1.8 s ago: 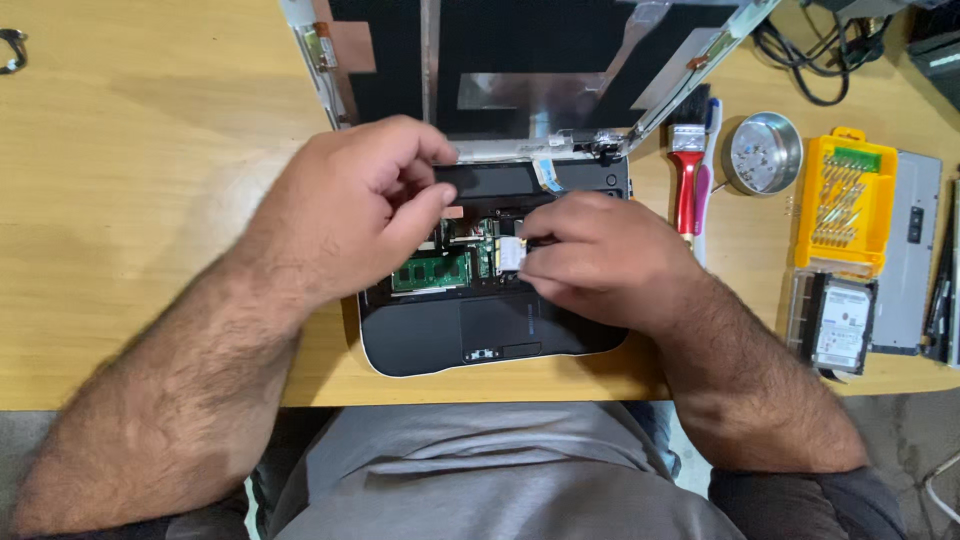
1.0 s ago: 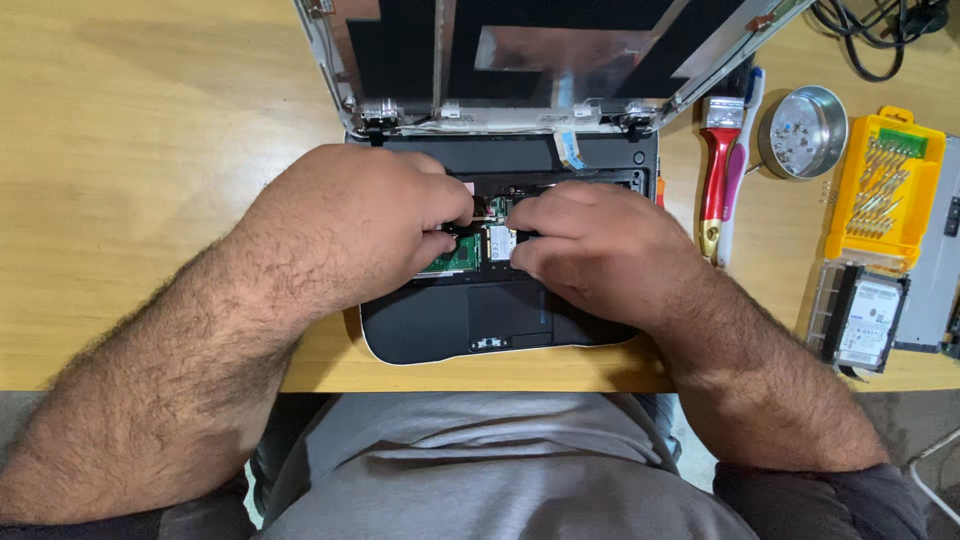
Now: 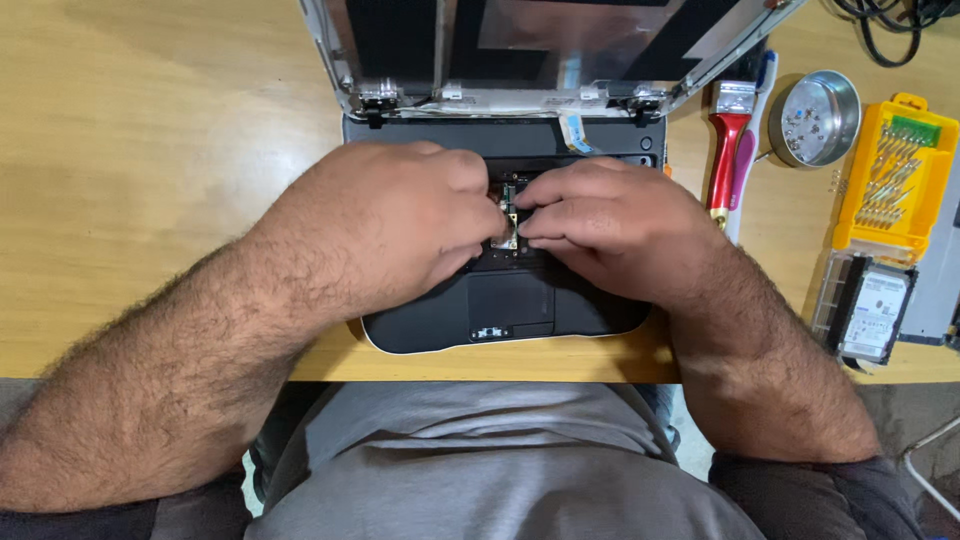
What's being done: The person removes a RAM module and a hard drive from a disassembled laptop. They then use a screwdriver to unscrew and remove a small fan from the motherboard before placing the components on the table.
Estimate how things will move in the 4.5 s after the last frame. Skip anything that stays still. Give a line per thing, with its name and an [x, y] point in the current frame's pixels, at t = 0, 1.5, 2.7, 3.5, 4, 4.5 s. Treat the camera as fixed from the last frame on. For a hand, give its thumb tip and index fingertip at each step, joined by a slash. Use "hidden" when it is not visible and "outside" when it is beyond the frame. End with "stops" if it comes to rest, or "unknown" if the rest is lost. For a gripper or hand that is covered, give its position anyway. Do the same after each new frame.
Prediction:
orange and red screwdriver: [667, 172] [688, 217] [609, 274] [571, 247] [564, 244] [558, 246]
left hand: [471, 239]/[463, 239] [470, 251]/[500, 233] [493, 247]/[508, 231] [501, 227]/[462, 221] [502, 228]/[463, 222] [492, 233]/[467, 225]
right hand: [531, 238]/[521, 229] [707, 227]/[665, 203] [577, 279]/[572, 260] [559, 255]/[569, 221] [549, 253]/[559, 220] [546, 256]/[551, 223]

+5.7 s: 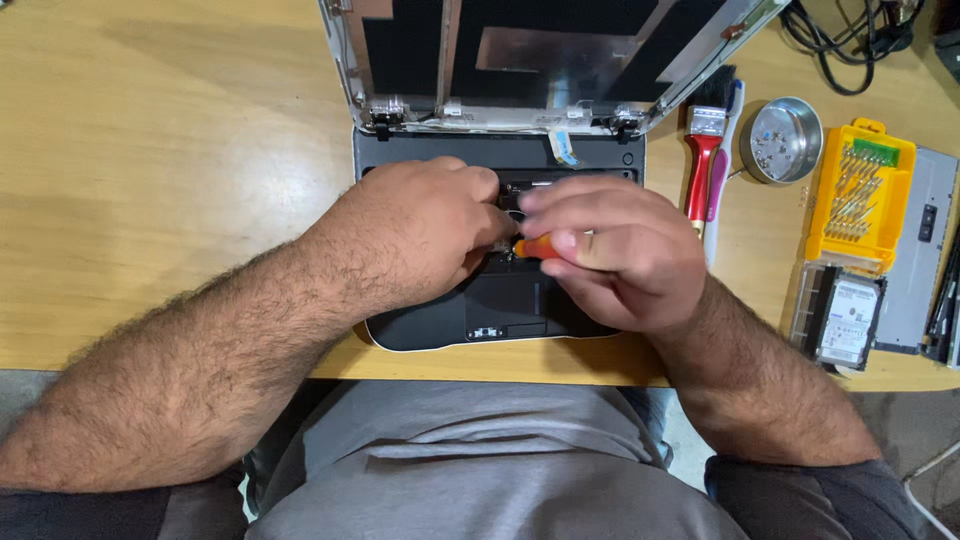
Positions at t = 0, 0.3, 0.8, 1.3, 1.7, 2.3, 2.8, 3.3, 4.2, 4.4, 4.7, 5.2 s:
left hand: [477, 248]/[479, 241] [471, 252]/[480, 242] [473, 240]/[470, 233] [469, 241]/[458, 232] [477, 254]/[494, 237] [477, 250]/[497, 231] [475, 253]/[495, 235] [476, 255]/[487, 238] [449, 237]/[445, 224] [447, 234]/[443, 225] [446, 234]/[441, 225] [449, 234]/[449, 225]
right hand: [543, 262]/[556, 247] [546, 255]/[556, 235] [541, 264]/[557, 230] [538, 273]/[569, 248] [561, 255]/[557, 244] [560, 251]/[541, 246] [537, 268]/[552, 241] [528, 261]/[542, 238] [546, 241]/[550, 246] [533, 238]/[536, 240] [534, 238]/[539, 245] [546, 237]/[548, 241]

